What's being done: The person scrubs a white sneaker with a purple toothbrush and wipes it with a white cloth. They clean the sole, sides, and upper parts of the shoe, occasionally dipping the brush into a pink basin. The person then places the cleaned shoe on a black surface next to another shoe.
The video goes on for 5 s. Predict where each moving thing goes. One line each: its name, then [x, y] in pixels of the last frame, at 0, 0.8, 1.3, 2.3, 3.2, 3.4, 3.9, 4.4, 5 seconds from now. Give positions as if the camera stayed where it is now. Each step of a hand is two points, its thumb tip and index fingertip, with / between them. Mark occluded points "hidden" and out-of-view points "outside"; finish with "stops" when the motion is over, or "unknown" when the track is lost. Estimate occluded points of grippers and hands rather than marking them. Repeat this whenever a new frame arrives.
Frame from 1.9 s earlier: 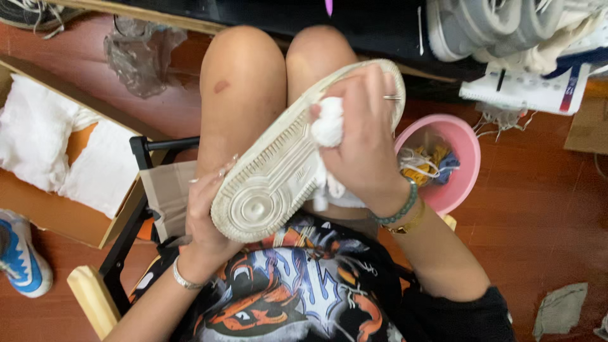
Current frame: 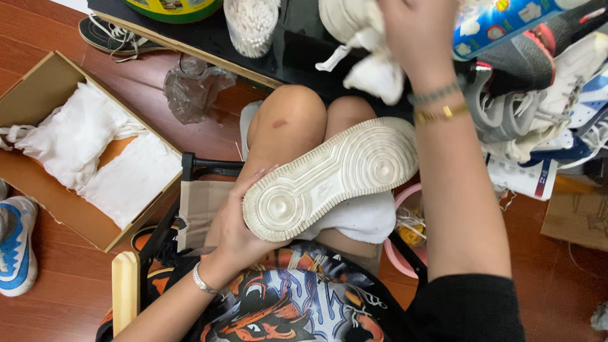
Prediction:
white sneaker with cleaner sole: [331, 179] [295, 140] [313, 156] [225, 142] [327, 233] [333, 230] [341, 220] [325, 208] [342, 204]
white sneaker with dirty sole: hidden [427, 167] [440, 202] [358, 14] [328, 52] stops
crumpled white wiping cloth: hidden [411, 286] [418, 280] [393, 79] [456, 214] [382, 272] [377, 255] [360, 243] [487, 55]
flat white towel: [359, 217] [359, 217] [359, 217] [359, 217] [359, 217] [359, 217] [320, 179] [317, 163] [323, 184]
left hand: [297, 230]/[259, 174] [290, 219]/[218, 198] [285, 228]/[240, 212] [180, 222]/[159, 196] [257, 215]/[289, 232] [253, 216]/[286, 234] [263, 206]/[256, 214] [239, 164]/[230, 160] [290, 258]/[290, 189]

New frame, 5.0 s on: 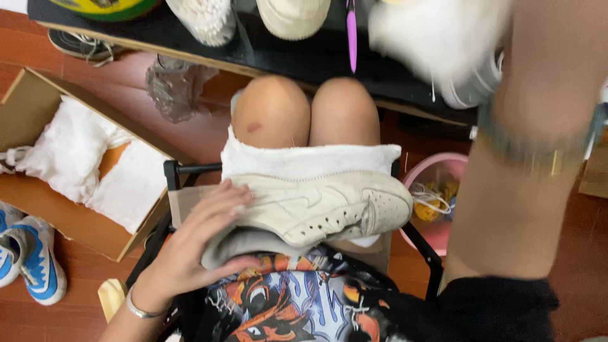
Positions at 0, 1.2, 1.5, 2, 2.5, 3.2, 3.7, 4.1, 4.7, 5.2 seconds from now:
white sneaker with cleaner sole: [309, 211] [301, 215] [305, 221] [304, 224] [268, 229] [298, 229] [293, 218] [292, 214] [290, 221] [290, 221]
crumpled white wiping cloth: [432, 33] outside outside outside outside outside outside outside outside outside
purple and black toothbrush: [351, 33] [484, 26] outside outside outside outside outside outside outside outside
left hand: [258, 274]/[240, 208] [247, 287]/[260, 213] [249, 286]/[263, 227] [245, 286]/[265, 230] [199, 296]/[215, 213] [226, 302]/[233, 231] [242, 275]/[236, 207] [244, 262]/[236, 199] [195, 285]/[208, 170] outside
right hand: [389, 164]/[420, 124] [483, 55]/[477, 23] outside outside outside outside outside outside outside [476, 27]/[452, 15]

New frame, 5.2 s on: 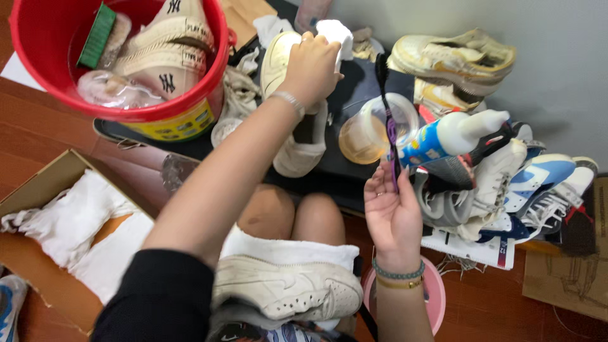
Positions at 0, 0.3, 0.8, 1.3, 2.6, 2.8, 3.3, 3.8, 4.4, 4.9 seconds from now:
white sneaker with cleaner sole: [285, 290] [285, 290] [285, 290] [285, 290] [285, 290] [285, 290] [285, 277] [315, 252] [359, 184] [327, 231]
crumpled white wiping cloth: [334, 40] [338, 35] [327, 67] [333, 74] [350, 53] [333, 100] [333, 100] [333, 100] [333, 100] hidden
purple and black toothbrush: [390, 128] [410, 125] [352, 118] [338, 124] [404, 151] [408, 136] [397, 130] [438, 161] [449, 211] [395, 257]
left hand: [333, 76]/[331, 55] [331, 35]/[327, 29] [305, 60]/[318, 58] [334, 75]/[312, 53] [359, 71]/[350, 27] [340, 134]/[339, 84] [236, 303]/[253, 259] [276, 274]/[292, 234] [320, 211]/[331, 183] [280, 246]/[298, 228]
right hand: [407, 171]/[394, 162] [419, 177]/[410, 162] [361, 169]/[360, 149] [343, 175]/[348, 147] [411, 168]/[425, 164] [416, 149]/[429, 146] [400, 118]/[410, 128] [475, 169]/[466, 182] [484, 232]/[473, 232] [405, 289]/[410, 274]

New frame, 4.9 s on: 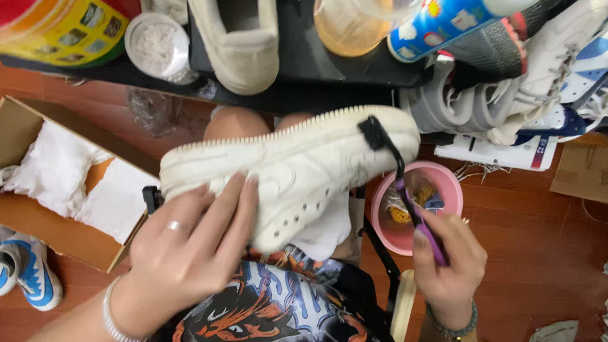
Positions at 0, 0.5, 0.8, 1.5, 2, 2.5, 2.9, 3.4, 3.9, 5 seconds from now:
white sneaker with cleaner sole: [290, 176] [270, 240] [279, 239] [281, 232] [276, 232] [274, 231] [273, 230] [273, 232] [273, 231] [267, 243]
purple and black toothbrush: [404, 190] [380, 258] [339, 248] [317, 251] [325, 245] [361, 241] [322, 250] [329, 239] [356, 229] [366, 256]
left hand: [227, 205]/[246, 177] [237, 276]/[242, 264] [260, 271]/[265, 267] [265, 268]/[270, 263] [262, 268]/[267, 261] [256, 269]/[262, 261] [251, 272]/[259, 262] [255, 270]/[262, 262] [256, 273]/[262, 260] [258, 279]/[271, 265]
right hand: [417, 229]/[424, 210] [381, 281]/[386, 263] [355, 290]/[352, 262] [348, 289]/[340, 267] [346, 277]/[337, 264] [356, 268]/[354, 255] [351, 269]/[349, 250] [347, 273]/[340, 255] [352, 275]/[345, 256] [374, 263]/[375, 257]

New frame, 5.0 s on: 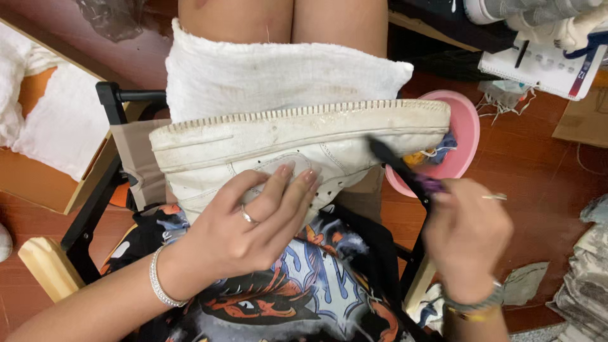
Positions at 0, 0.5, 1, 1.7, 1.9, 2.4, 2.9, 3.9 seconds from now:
white sneaker with cleaner sole: [296, 152] [303, 138] [323, 132] [309, 143] [310, 149] [302, 158] [296, 152] [296, 154]
purple and black toothbrush: [420, 181] [417, 164] [380, 166] [446, 147] [435, 151] [434, 175] [404, 177] [358, 192]
left hand: [286, 199]/[306, 178] [289, 193]/[306, 163] [293, 186]/[318, 158] [294, 188]/[315, 165] [297, 192]/[315, 175] [297, 198]/[306, 180] [292, 205]/[295, 177] [292, 208]/[292, 178]
right hand: [432, 189]/[433, 182] [417, 180]/[415, 192] [417, 174]/[415, 184] [428, 176]/[423, 184] [425, 173]/[428, 190] [416, 195]/[416, 207] [395, 190]/[395, 209] [362, 203]/[369, 213]

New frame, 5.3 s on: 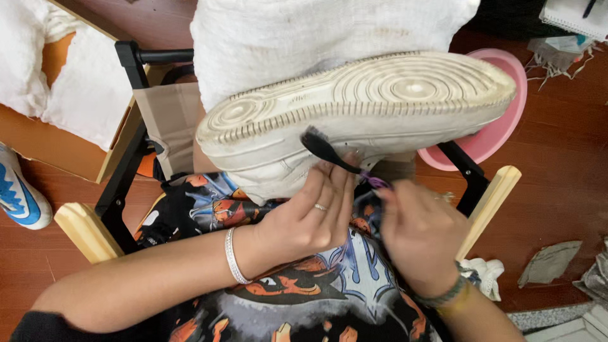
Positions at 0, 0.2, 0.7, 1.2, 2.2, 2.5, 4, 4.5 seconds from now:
white sneaker with cleaner sole: [350, 119] [351, 116] [352, 112] [352, 113] [343, 116] [337, 109] [314, 131] outside
purple and black toothbrush: [369, 178] [360, 177] [357, 176] [368, 172] [415, 164] [540, 127] hidden outside
left hand: [337, 189]/[339, 160] [336, 191]/[338, 162] [338, 189]/[338, 161] [338, 186]/[343, 157] [334, 172]/[341, 148] [317, 168]/[336, 142] [209, 181]/[202, 126] [301, 89]/outside
right hand: [408, 200]/[412, 210] [400, 190]/[409, 205] [403, 186]/[406, 200] [408, 180]/[418, 199] [454, 177]/[454, 191] [547, 146]/[517, 165] unknown

